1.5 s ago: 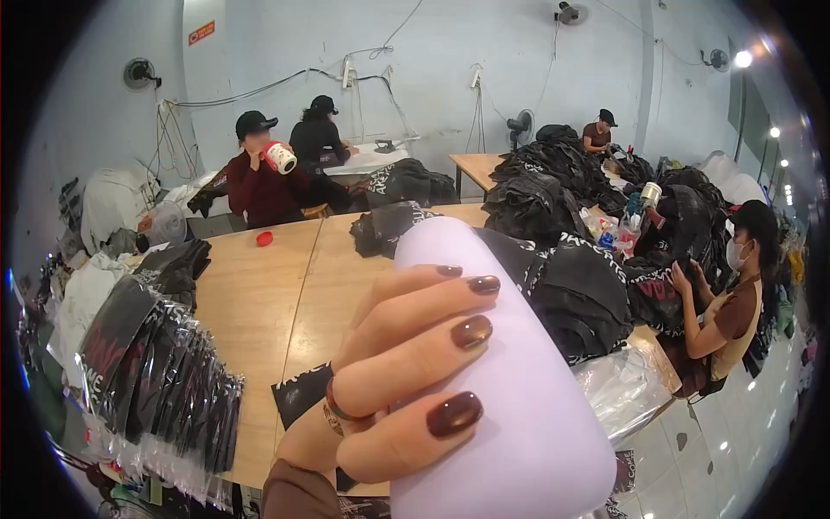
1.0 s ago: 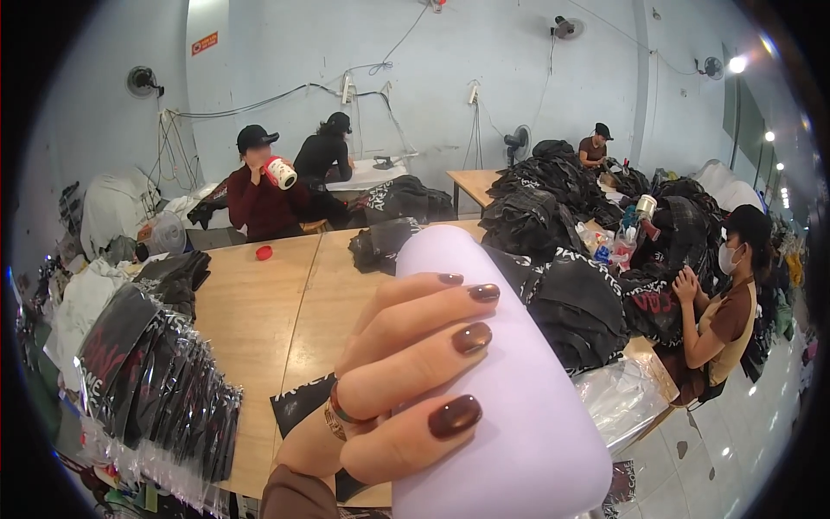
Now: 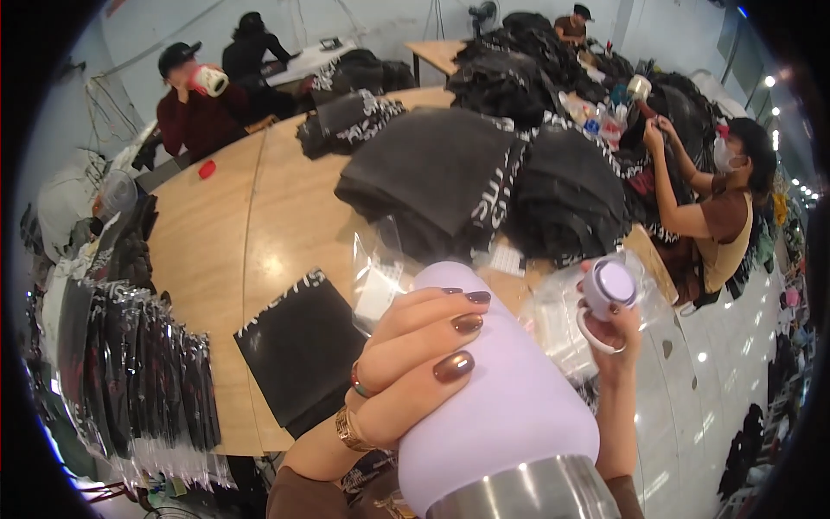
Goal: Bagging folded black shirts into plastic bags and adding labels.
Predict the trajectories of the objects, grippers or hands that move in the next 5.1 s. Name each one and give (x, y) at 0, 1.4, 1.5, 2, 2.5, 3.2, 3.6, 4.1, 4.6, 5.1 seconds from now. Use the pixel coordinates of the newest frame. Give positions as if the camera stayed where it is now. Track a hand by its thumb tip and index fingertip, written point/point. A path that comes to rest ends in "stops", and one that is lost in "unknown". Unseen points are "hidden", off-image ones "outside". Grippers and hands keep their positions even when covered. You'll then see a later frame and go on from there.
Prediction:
lavender insulated bottle: (493, 409) (491, 331) (495, 326) (518, 322) (510, 332) (527, 391) (543, 450) (633, 407) (604, 381) (619, 363)
lavender bottle lid with loop: (611, 285) (541, 299) (551, 284) (595, 314) (598, 322) (574, 334) (649, 391) (663, 396) (625, 360) (635, 357)
left hand: (485, 378)/(465, 366) (519, 354)/(491, 287) (524, 347)/(486, 275) (545, 343)/(513, 263) (536, 355)/(508, 274) (493, 396)/(507, 351) (552, 400)/(558, 373) (543, 388)/(545, 389) (423, 332)/(425, 327) (392, 333)/(398, 336)
right hand: (611, 309)/(606, 262) (562, 280)/(603, 297) (577, 270)/(604, 292) (606, 325)/(600, 277) (606, 356)/(576, 277) (568, 380)/(572, 300) (629, 472)/(635, 318) (651, 392)/(675, 382) (614, 360)/(633, 350) (628, 351)/(647, 346)

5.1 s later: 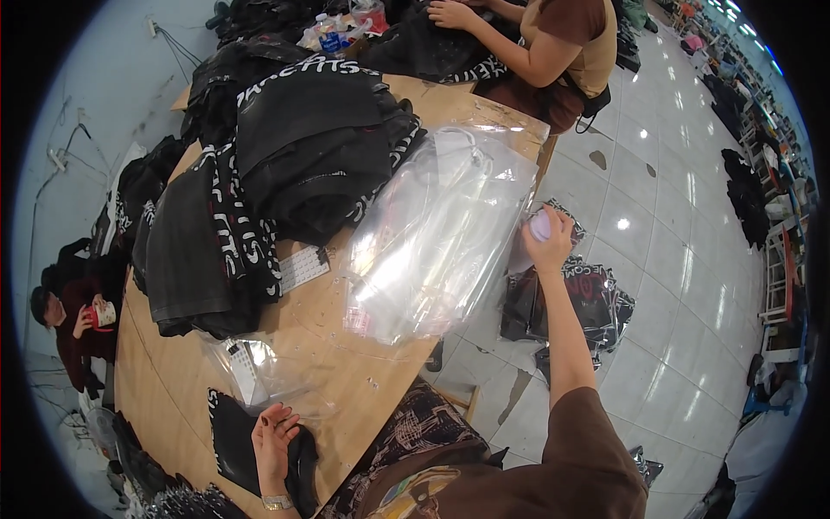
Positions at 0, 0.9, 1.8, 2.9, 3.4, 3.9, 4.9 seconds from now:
clear plastic bag: (259, 370) (259, 370) (259, 370) (274, 379) (276, 376) (264, 400) (264, 400)
left hand: (264, 416)/(278, 407) outside outside outside outside outside outside
right hand: (528, 225)/(546, 206) (535, 233)/(542, 209) (343, 323)/(327, 306) (291, 391)/(291, 383) (302, 378)/(305, 375) outside unknown

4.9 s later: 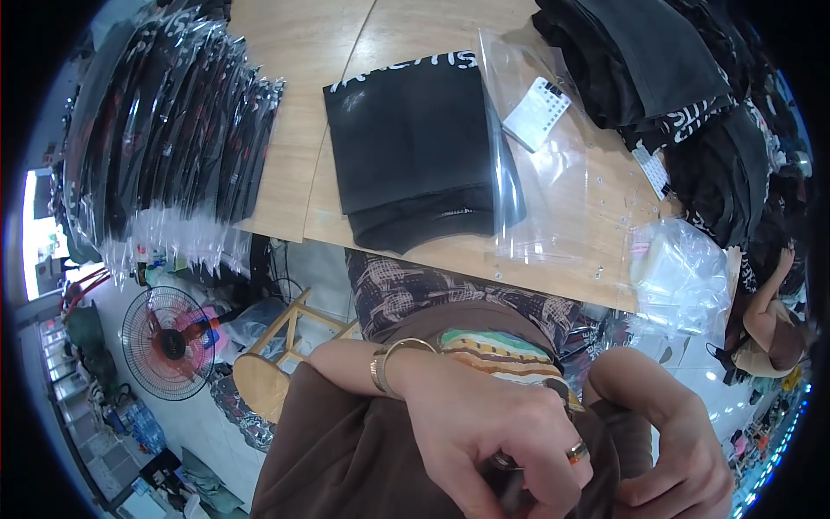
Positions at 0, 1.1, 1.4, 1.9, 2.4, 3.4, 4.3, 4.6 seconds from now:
folded black shirt with white lettering: (418, 153) (418, 153) (408, 136) (402, 123) (402, 114) (414, 140) (419, 147) (429, 165)
clear plastic bag: (534, 149) (534, 149) (534, 149) (534, 149) (534, 149) (500, 144) (435, 81) (429, 94)
white label sheets with binder clip: (536, 114) (536, 114) (536, 114) (536, 114) (536, 114) (528, 125) (644, 189) (644, 189)
left hand: outside (430, 239)/(430, 222) (406, 182)/(402, 173) (414, 151)/(403, 153) (412, 157)/(405, 154) (512, 146)/(495, 110) (382, 142)/(354, 115) (398, 172)/(371, 147)
right hand: outside (468, 238)/(467, 213) (462, 181)/(453, 166) (439, 158)/(438, 133) (442, 149)/(434, 129) (549, 119)/(568, 109) (506, 112)/(506, 115) (497, 95)/(495, 99)

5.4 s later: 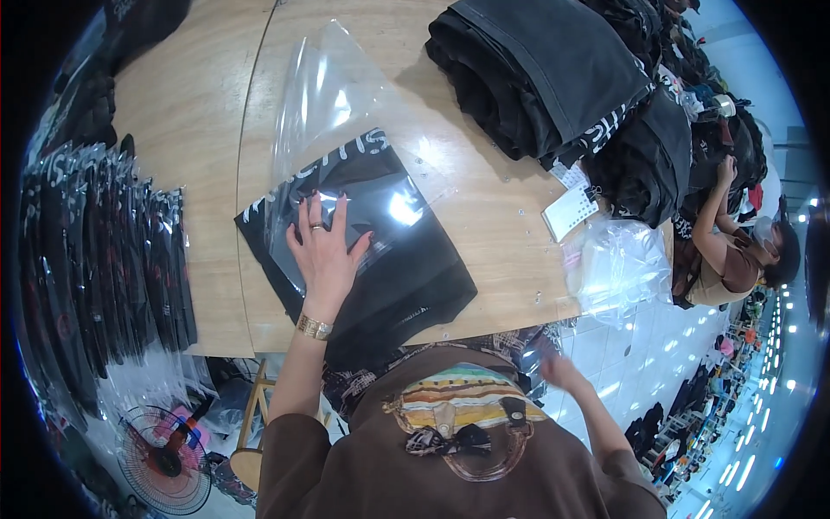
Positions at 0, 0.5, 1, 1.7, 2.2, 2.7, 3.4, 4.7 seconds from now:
clear plastic bag: (344, 149) (324, 153) (319, 154) (353, 154) (335, 81) (349, 96) (363, 97) (311, 108)
left hand: (362, 235)/(342, 198) (354, 223)/(332, 193) (327, 207)/(323, 190) (348, 202)/(347, 190) (300, 135)/(301, 130) (331, 148)/(331, 126) (322, 159)/(325, 140) (263, 186)/(270, 159)
right hand: (541, 359)/(544, 360) (426, 168)/(423, 160) (427, 171)/(429, 150) (448, 193)/(449, 160) (405, 117)/(413, 114) (419, 148)/(425, 143) (430, 171)/(433, 169) (293, 193)/(292, 185)

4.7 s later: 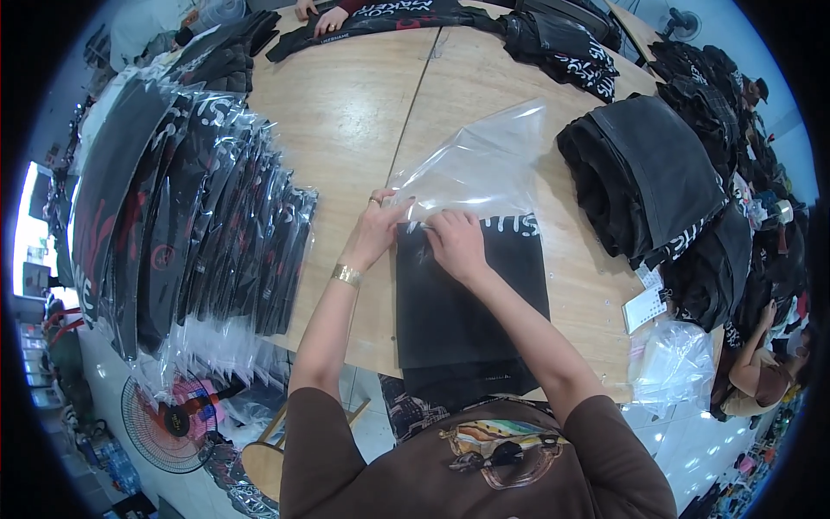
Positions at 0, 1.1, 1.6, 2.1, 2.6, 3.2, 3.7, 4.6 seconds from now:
clear plastic bag: (477, 171) (482, 161) (474, 170) (477, 172) (473, 185) (478, 223) (483, 214) (481, 186)
left hand: (397, 220)/(412, 198) (402, 228)/(372, 210) (402, 237)/(391, 230) (394, 224)/(386, 242) (395, 251)/(393, 263) (407, 283)/(391, 277) (406, 240)/(394, 229) (401, 259)/(386, 242)
right hand: (427, 235)/(429, 228) (436, 223)/(429, 209) (545, 217)/(548, 210) (530, 226)/(528, 223) (544, 238)/(540, 240) (552, 283)/(551, 282) stops

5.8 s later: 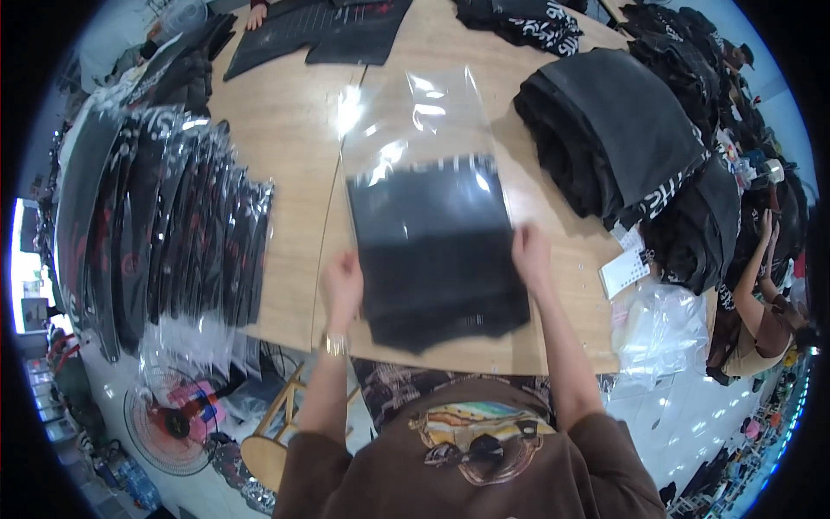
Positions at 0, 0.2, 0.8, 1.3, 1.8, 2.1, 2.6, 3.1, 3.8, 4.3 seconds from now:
folded black shirt with white lettering: (438, 252) (429, 239) (409, 153) (427, 169) (429, 198) (429, 198) (429, 198) (429, 198) (441, 197) (436, 202)
clear plastic bag: (423, 166) (425, 186) (413, 154) (433, 180) (442, 203) (440, 201) (440, 204) (434, 204) (436, 200) (434, 207)
thin adhesive backing strip: hidden hidden hidden hidden (464, 291) (464, 291) (464, 293) (536, 268) hidden hidden
left hand: (352, 261)/(352, 270) (352, 271)/(356, 287) (350, 251)/(353, 258) (368, 281)/(367, 289) (386, 298)/(393, 306) (386, 297)/(393, 306) (388, 300)/(397, 306) (371, 300)/(380, 308) (358, 299)/(362, 293) (354, 303)/(357, 299)
right hand: (518, 236)/(519, 240) (519, 244)/(520, 249) (506, 225)/(507, 231) (533, 233)/(533, 232) (403, 309)/(402, 305) (403, 304)/(401, 299) (402, 308)/(403, 302) (593, 284)/(591, 274) (530, 275)/(526, 265) (534, 281)/(528, 273)

